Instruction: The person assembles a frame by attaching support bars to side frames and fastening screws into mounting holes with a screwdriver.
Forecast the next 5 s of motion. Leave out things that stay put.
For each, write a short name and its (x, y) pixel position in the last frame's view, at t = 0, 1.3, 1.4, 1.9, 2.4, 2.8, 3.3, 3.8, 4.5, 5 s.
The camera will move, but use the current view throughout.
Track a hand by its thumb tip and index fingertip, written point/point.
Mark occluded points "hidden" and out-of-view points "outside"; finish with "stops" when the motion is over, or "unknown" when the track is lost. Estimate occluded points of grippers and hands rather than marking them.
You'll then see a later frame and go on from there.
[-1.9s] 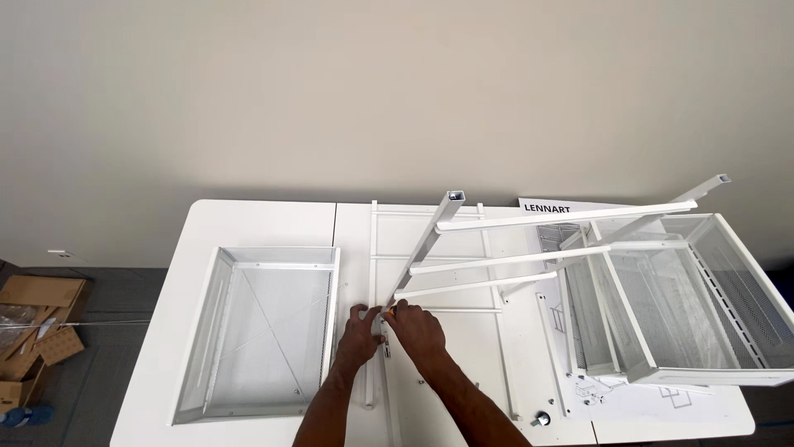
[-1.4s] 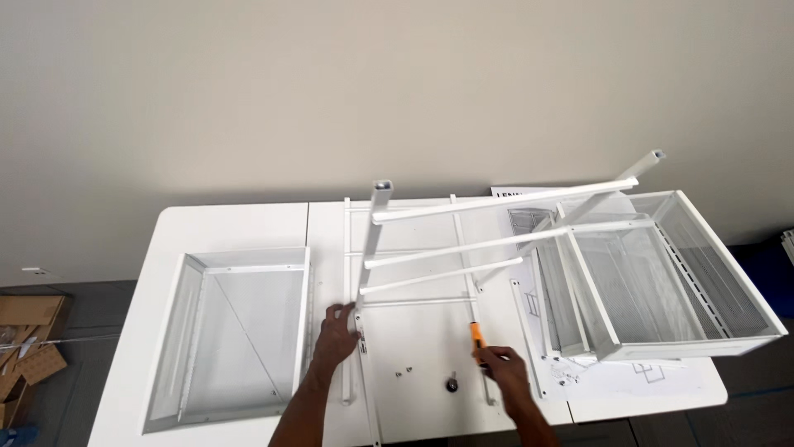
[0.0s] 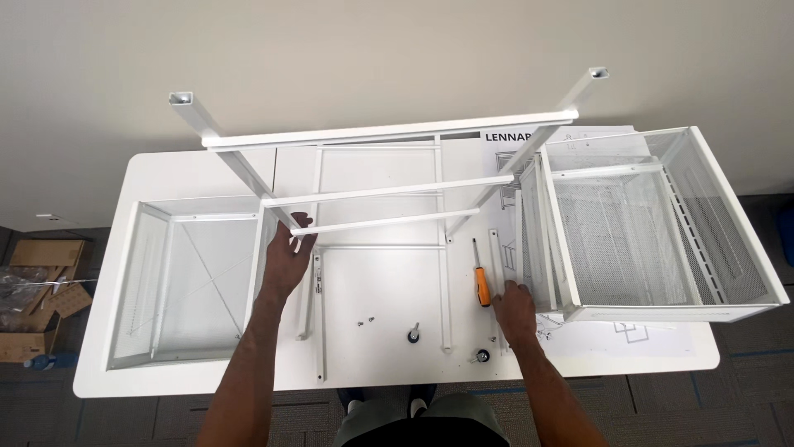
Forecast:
white side frame with three rails: (391, 191) (382, 188) (382, 188) (362, 201) (366, 201) (366, 194) (361, 191) (355, 179) (362, 187) (359, 196)
white support bar: (500, 286) (480, 293) (479, 291) (498, 280) (468, 291) (470, 291) (470, 292) (464, 290) (461, 309) (460, 309)
left hand: (314, 229)/(304, 220) (411, 247)/(410, 241) (426, 240)/(424, 232) (455, 234)/(454, 222) (469, 222)/(464, 222) (470, 224)/(457, 231) (471, 225)/(460, 233) (465, 222)/(456, 228) (463, 231)/(454, 236) (458, 235)/(452, 236)
right hand: (497, 294)/(505, 287) (482, 309)/(488, 301) (481, 308)/(487, 299) (496, 301)/(501, 296) (470, 306)/(477, 306) (472, 310)/(479, 309) (469, 307)/(477, 307) (461, 299)/(472, 298) (484, 353)/(478, 340) (537, 337)/(533, 325)

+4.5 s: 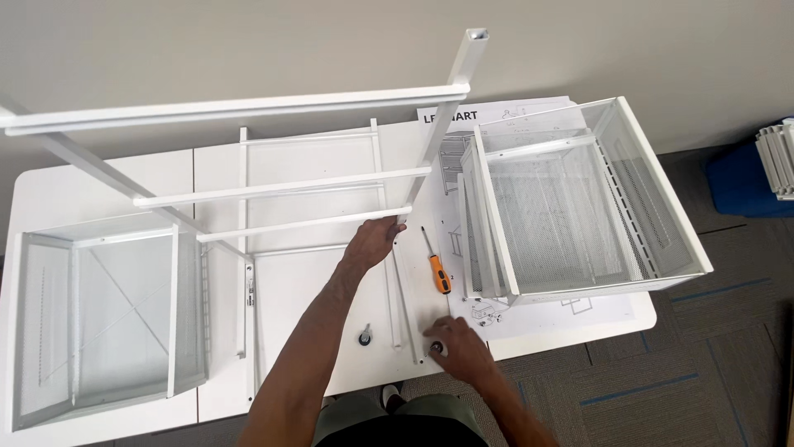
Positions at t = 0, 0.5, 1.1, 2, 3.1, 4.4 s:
orange-handled screwdriver: (437, 267) (437, 267) (437, 267) (437, 267) (437, 262) (499, 361)
white side frame with three rails: (285, 187) (284, 197) (295, 194) (284, 211) stops
left hand: (401, 224)/(394, 229) (397, 227)/(393, 228) (349, 256)/(357, 239) (391, 244)/(391, 226) (365, 274)/(376, 253) (447, 327)/(447, 317)
right hand: (434, 346)/(427, 333) (485, 322)/(481, 311) (458, 308)/(458, 302) (418, 321)/(428, 316) (438, 281)/(444, 262) (502, 377)/(507, 361)

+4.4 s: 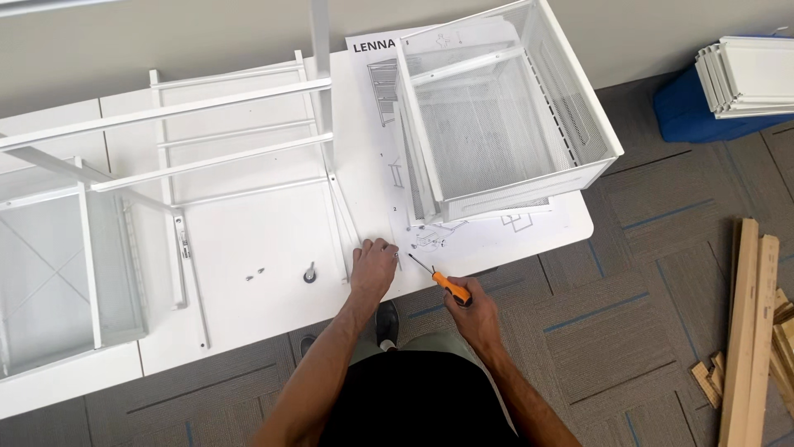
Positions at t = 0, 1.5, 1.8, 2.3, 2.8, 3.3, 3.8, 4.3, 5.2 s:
orange-handled screwdriver: (443, 281) (420, 269) (421, 269) (411, 259) (399, 250) (364, 185) (351, 167) (347, 165) (345, 159)
small metal screw: hidden (380, 245) (381, 248) (375, 235) (362, 226) (332, 178) (323, 168) stops
left hand: (395, 259)/(395, 250) (372, 240)/(379, 241) (373, 242)/(379, 242) (370, 234)/(380, 234) (333, 235)/(332, 229) (303, 201)/(293, 180) (293, 210)/(284, 183) stops
right hand: (445, 294)/(450, 280) (420, 280)/(426, 269) (422, 280)/(427, 268) (421, 261)/(418, 261) (404, 260)/(408, 250) (364, 188)/(371, 182) (351, 171)/(357, 164) (345, 168)/(350, 161) (335, 158)/(357, 158)

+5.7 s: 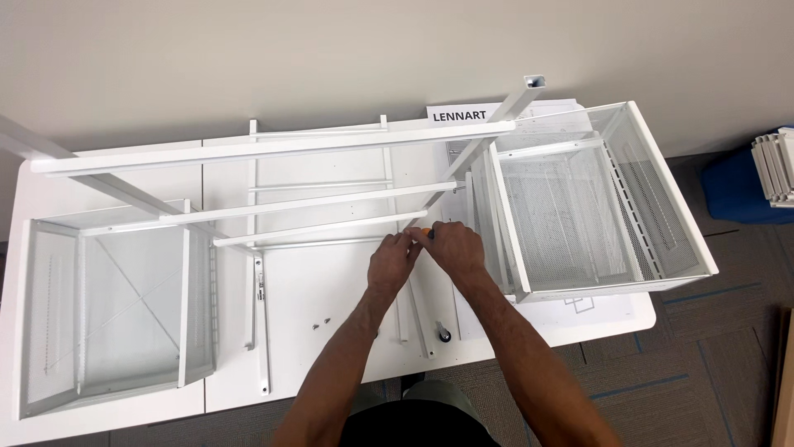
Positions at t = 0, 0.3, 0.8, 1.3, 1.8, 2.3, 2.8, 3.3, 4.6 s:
left hand: (420, 246)/(412, 244) (418, 240)/(413, 232) (412, 265)/(408, 260) (422, 263)/(422, 247) (432, 266)/(424, 248) (417, 300)/(420, 281) (416, 304)/(418, 284) (417, 316)/(421, 288) (418, 312)/(418, 290)
right hand: (411, 233)/(438, 240) (421, 235)/(427, 216) (422, 233)/(425, 223) (410, 236)/(439, 243) (412, 235)/(434, 231) (418, 239)/(435, 233) (424, 235)/(420, 228) (416, 236)/(436, 233) (418, 237)/(425, 229)

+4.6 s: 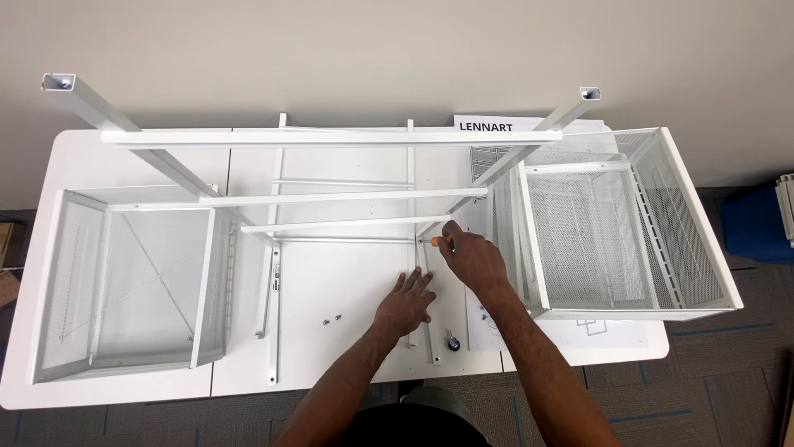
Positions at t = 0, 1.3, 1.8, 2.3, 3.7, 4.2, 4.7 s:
right hand: (439, 242)/(447, 235) (440, 244)/(445, 234) (437, 239)/(453, 240) (435, 249)/(440, 239) (436, 245)/(428, 232) (433, 241)/(443, 232) (432, 243)/(452, 241)

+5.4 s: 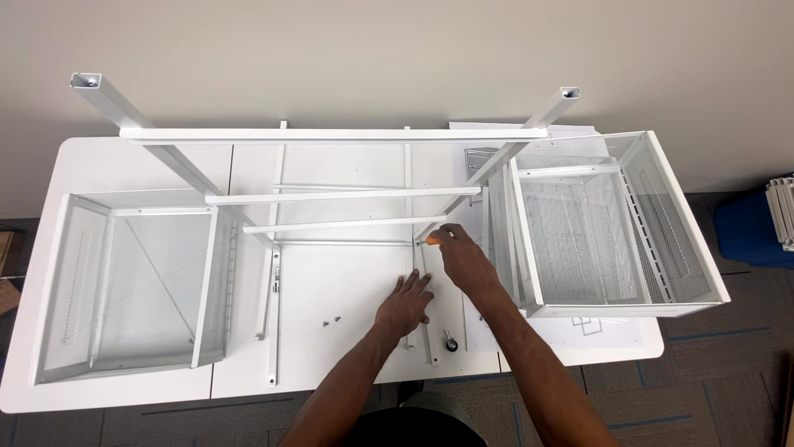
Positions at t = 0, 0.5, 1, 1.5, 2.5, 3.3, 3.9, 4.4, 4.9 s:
orange-handled screwdriver: (433, 240) (429, 240) (436, 237) (434, 240) (431, 242) (467, 303) (460, 306) stops
white side frame with three rails: (345, 195) (345, 195) (345, 195) (345, 195) (345, 195) (345, 195) (348, 191) (349, 173) (341, 148)
white support bar: (274, 317) (274, 317) (274, 317) (274, 317) (274, 317) (272, 313) (274, 308) (275, 304) (273, 297)
left hand: (427, 319)/(429, 296) (428, 319)/(429, 295) (427, 318)/(430, 294) (427, 319)/(429, 296) (428, 320)/(430, 296) (282, 315)/(282, 303) (280, 356)/(269, 356) (276, 360)/(268, 350) (270, 341)/(279, 354)
right hand: (440, 247)/(435, 234) (429, 245)/(431, 232) (429, 241)/(444, 236) (429, 244)/(444, 239) (427, 248)/(439, 239) (467, 322)/(477, 321) (452, 341)/(461, 334) (427, 350)/(440, 336) (430, 330)/(425, 338)

